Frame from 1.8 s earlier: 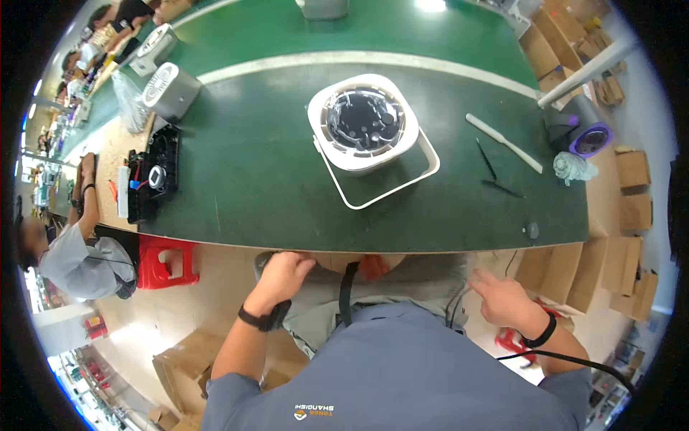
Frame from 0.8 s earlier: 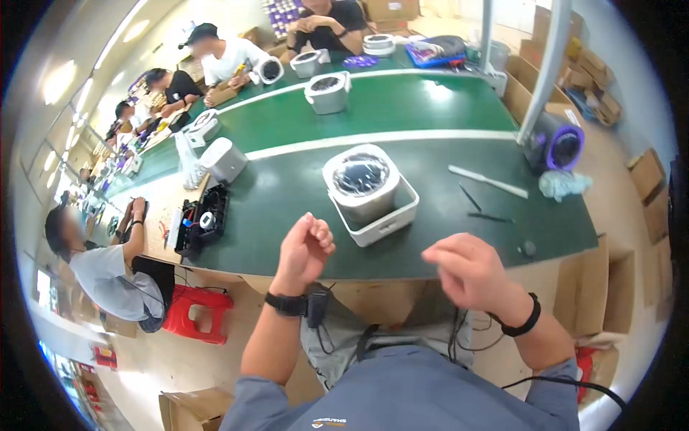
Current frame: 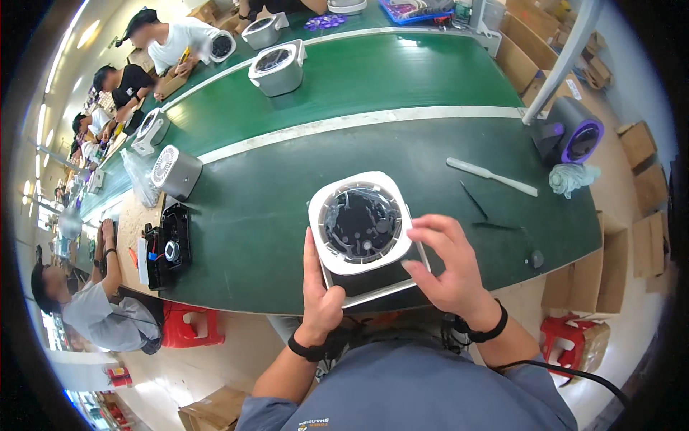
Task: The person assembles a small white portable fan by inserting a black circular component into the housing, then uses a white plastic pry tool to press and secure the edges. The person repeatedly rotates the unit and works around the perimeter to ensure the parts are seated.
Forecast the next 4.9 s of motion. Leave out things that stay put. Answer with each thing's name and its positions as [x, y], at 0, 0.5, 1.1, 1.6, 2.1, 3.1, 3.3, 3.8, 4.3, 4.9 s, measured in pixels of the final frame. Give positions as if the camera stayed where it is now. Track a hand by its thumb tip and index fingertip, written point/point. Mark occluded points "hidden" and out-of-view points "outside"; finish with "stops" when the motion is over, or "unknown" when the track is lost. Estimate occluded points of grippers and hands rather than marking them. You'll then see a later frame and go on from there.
white portable fan with black face and stand: [362, 230] [358, 231] [367, 254] [379, 245] [387, 225] [391, 220] [388, 224] [375, 230] stops
left hand: [335, 291]/[310, 228] [339, 290]/[312, 225] [336, 307]/[310, 246] [347, 296]/[325, 238] [359, 272]/[337, 220] [362, 268]/[339, 216] [362, 269]/[339, 217] [353, 276]/[334, 224] [298, 323]/[296, 326] outside
right hand: [407, 265]/[409, 234] [388, 233]/[387, 222] [396, 263]/[410, 200] [413, 246]/[422, 193] [428, 210]/[420, 184] [441, 199]/[432, 178] [438, 202]/[426, 181] [416, 217]/[410, 188] [408, 220]/[407, 189] [409, 217]/[405, 187]

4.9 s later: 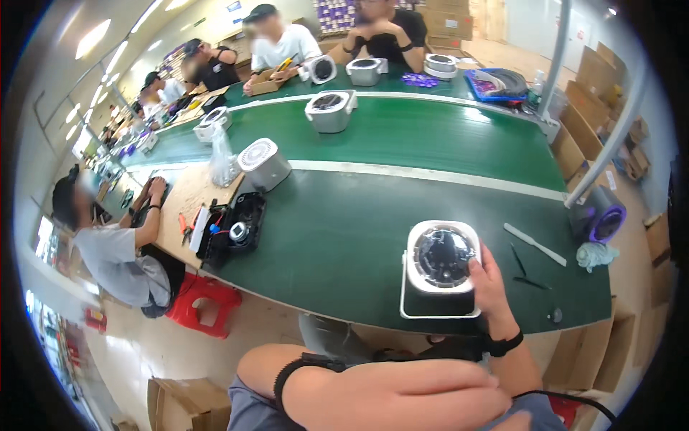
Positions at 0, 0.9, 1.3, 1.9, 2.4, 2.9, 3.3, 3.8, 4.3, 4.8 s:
white portable fan with black face and stand: [442, 263] [441, 263] [442, 262] [444, 263] [444, 263] [444, 263] [444, 263] [444, 263] [444, 263] [436, 277]
grey fan housing with white grille: [264, 165] [264, 165] [264, 165] [264, 165] [269, 167] [277, 135] [280, 166] [293, 170] [284, 176] [284, 176]
left hand: outside [431, 258]/[418, 229] [430, 259]/[419, 232] [327, 180]/[314, 157] [276, 169]/[257, 142] [233, 142]/[273, 126] [234, 165]/[266, 146] [308, 172]/[281, 144] [402, 241]/[381, 212] [414, 296]/[397, 244]
right hand: [470, 261]/[470, 238] [466, 239]/[462, 231] [473, 236]/[470, 233] [497, 288]/[502, 270] [485, 287]/[496, 267] [485, 287]/[494, 266] [483, 283]/[491, 261] [485, 279]/[494, 257] [483, 278]/[490, 258] [462, 316]/[478, 267]

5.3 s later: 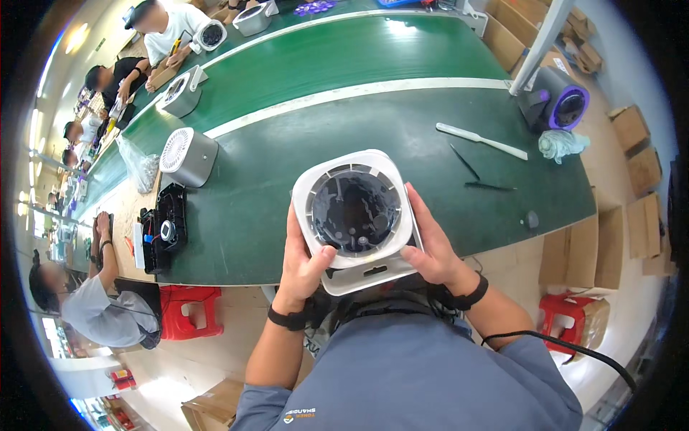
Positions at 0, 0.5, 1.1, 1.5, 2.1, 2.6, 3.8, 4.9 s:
white portable fan with black face and stand: [354, 214] [347, 207] [352, 206] [354, 206] [354, 206] [354, 204] [285, 227] [302, 216]
left hand: [334, 247]/[302, 191] [331, 243]/[299, 193] [327, 227]/[317, 225] [331, 211]/[322, 207] [337, 218]/[324, 207] [358, 235]/[341, 194] [223, 236]/[256, 206] [282, 231]/[263, 171]
right hand: [402, 251]/[407, 185] [400, 237]/[396, 186] [404, 235]/[399, 187] [407, 233]/[400, 186] [409, 232]/[401, 186] [407, 234]/[400, 187] [405, 223]/[396, 193] [396, 229]/[398, 228]

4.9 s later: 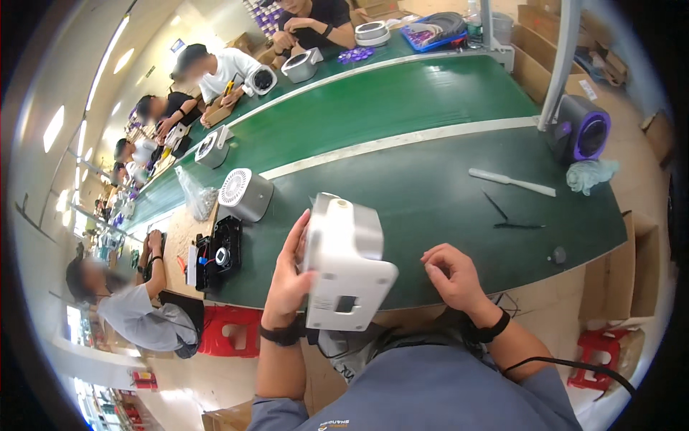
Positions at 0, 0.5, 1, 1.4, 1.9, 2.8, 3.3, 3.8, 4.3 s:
white portable fan with black face and stand: [344, 253] [371, 248] [376, 247] [382, 253] [379, 254] [369, 256] [368, 255] [369, 255] [373, 253]
black bent tweezers: [507, 222] [507, 222] [497, 213] [481, 203] [488, 252] [497, 236] [498, 234] [507, 242] [569, 205]
left hand: [327, 264]/[313, 213] [381, 281]/[359, 222] [385, 277]/[364, 223] [386, 288]/[375, 230] [382, 285]/[368, 227] [369, 278]/[360, 222] [369, 276]/[358, 222] [371, 278]/[358, 221] [376, 276]/[363, 219]
right hand: [429, 268]/[431, 267] [480, 249]/[481, 240] [494, 215]/[501, 211] [483, 209]/[479, 210] [477, 263]/[473, 246] [501, 231]/[488, 242] [503, 232]/[484, 236] [524, 217]/[491, 225] [572, 181]/[558, 186]

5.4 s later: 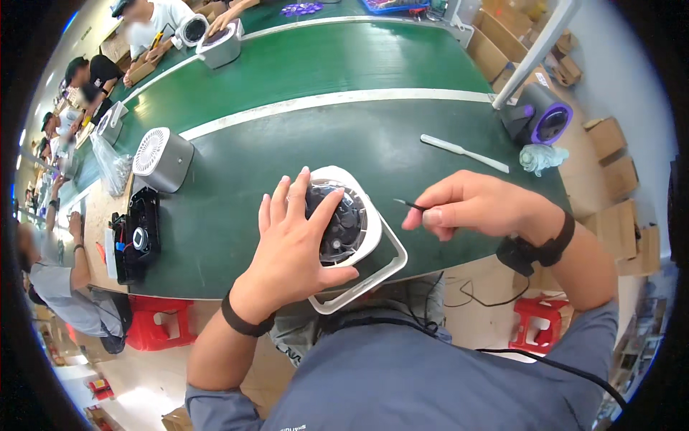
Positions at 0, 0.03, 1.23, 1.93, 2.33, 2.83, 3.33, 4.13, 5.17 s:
black bent tweezers: [425, 210] [427, 214] [399, 209] [393, 223] [400, 215] [388, 213] stops
left hand: [349, 276]/[336, 195] [348, 276]/[336, 196] [366, 275]/[342, 216] [374, 258]/[347, 202] [368, 254]/[345, 190] [364, 259]/[347, 197] [364, 260]/[348, 196] unknown
right hand: [424, 217]/[408, 229] [422, 218]/[407, 231] [406, 213]/[403, 221] [404, 225]/[400, 233] [408, 220]/[408, 222] [398, 214]/[402, 217] [400, 209]/[403, 212] [405, 212]/[410, 214] [406, 212]/[412, 214]

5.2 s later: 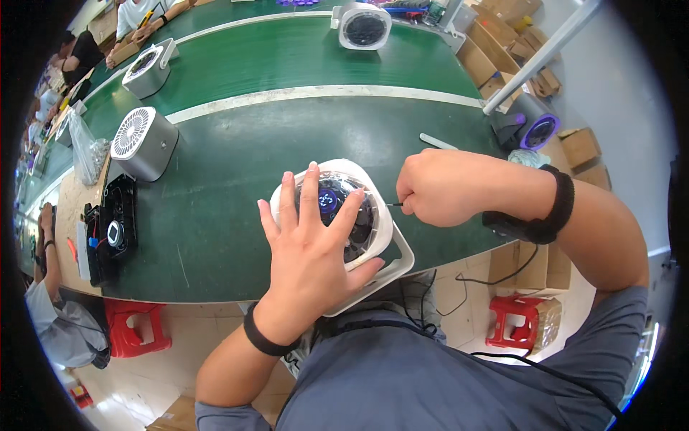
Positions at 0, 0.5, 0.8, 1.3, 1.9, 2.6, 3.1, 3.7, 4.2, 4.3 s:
left hand: [368, 264]/[359, 195] [356, 265]/[327, 184] [356, 263]/[339, 192] [357, 261]/[340, 192] [357, 261]/[341, 193] stops
right hand: [417, 207]/[420, 210] [419, 207]/[422, 209] [420, 212]/[423, 213] [418, 215]/[421, 215] [419, 211]/[422, 213] [424, 209]/[432, 218] [421, 208]/[430, 215] [411, 213]/[413, 206] [415, 209]/[416, 208] [427, 193]/[431, 194]

